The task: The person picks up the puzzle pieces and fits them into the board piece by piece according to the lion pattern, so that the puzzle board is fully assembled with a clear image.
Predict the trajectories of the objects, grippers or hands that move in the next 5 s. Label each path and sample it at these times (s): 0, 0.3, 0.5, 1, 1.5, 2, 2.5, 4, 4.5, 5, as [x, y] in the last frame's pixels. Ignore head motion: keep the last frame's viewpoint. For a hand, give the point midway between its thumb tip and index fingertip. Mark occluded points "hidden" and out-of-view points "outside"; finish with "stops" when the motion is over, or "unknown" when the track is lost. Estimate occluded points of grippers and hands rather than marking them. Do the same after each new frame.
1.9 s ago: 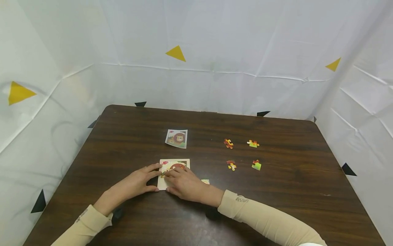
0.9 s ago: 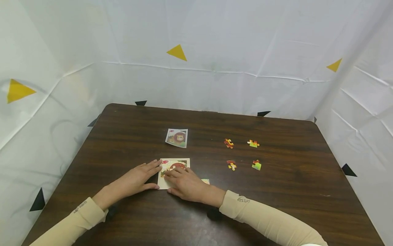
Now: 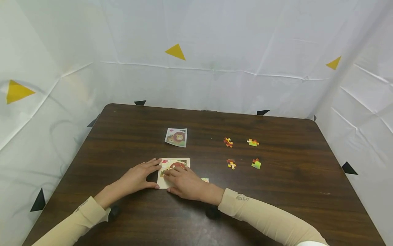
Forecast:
right hand: [169, 180] [169, 179] [170, 178] [188, 172] [211, 166] [236, 156] [254, 154] [247, 155] [232, 159] [228, 162]

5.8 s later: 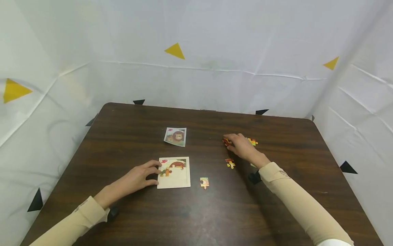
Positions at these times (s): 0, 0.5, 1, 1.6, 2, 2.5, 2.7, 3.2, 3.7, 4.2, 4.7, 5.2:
red and orange lion-mane puzzle piece: [227, 141] [228, 145] [229, 147] [228, 145] [224, 144] [208, 149] [201, 154] [184, 164] [174, 169] [173, 171] stops
right hand: [226, 142] [227, 144] [229, 146] [229, 144] [225, 143] [211, 149] [204, 152] [187, 162] [177, 170] [176, 171] [176, 174] [177, 175]

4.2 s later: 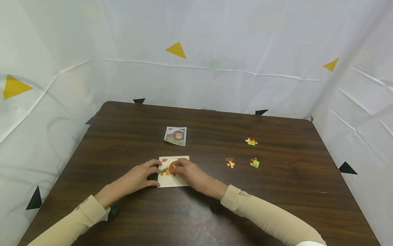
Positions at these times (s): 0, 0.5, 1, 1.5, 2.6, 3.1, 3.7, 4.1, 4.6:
right hand: [176, 170] [176, 173] [177, 174] [176, 175] [194, 162] [239, 143] [260, 137] [256, 146] [247, 155]

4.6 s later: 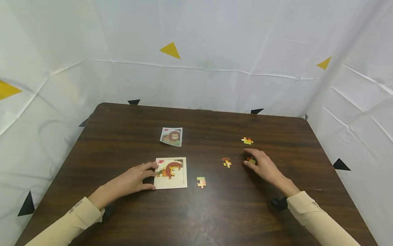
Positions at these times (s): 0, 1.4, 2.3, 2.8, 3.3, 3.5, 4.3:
yellow and brown lion-face puzzle piece: [227, 162] [226, 167] [202, 162] [190, 169] [181, 170] [178, 170] [178, 171]
right hand: [244, 154] [228, 168] [204, 162] [193, 168] [185, 170] [182, 170] [181, 173]

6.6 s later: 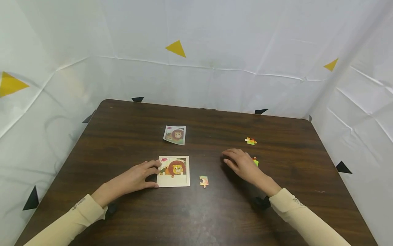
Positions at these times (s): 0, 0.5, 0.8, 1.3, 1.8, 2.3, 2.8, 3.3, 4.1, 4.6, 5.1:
orange and green corner puzzle piece: [204, 181] [204, 181] [204, 181] [205, 185] [208, 191] [207, 195] [202, 189] [195, 174] [168, 171] [164, 175] [164, 178]
right hand: [223, 156] [213, 171] [207, 178] [206, 183] [209, 191] [206, 193] [202, 187] [196, 174] [171, 172] [166, 178] [165, 182]

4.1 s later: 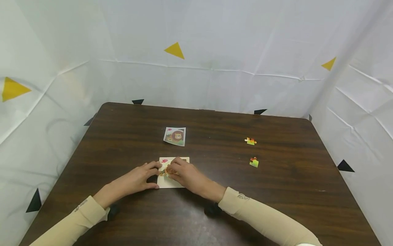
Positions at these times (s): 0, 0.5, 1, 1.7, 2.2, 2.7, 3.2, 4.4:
orange and green corner puzzle piece: [168, 172] [164, 175] [164, 179] stops
right hand: [171, 173] [167, 179] [166, 183] [166, 189] [166, 191] [167, 190] [216, 146] [249, 141]

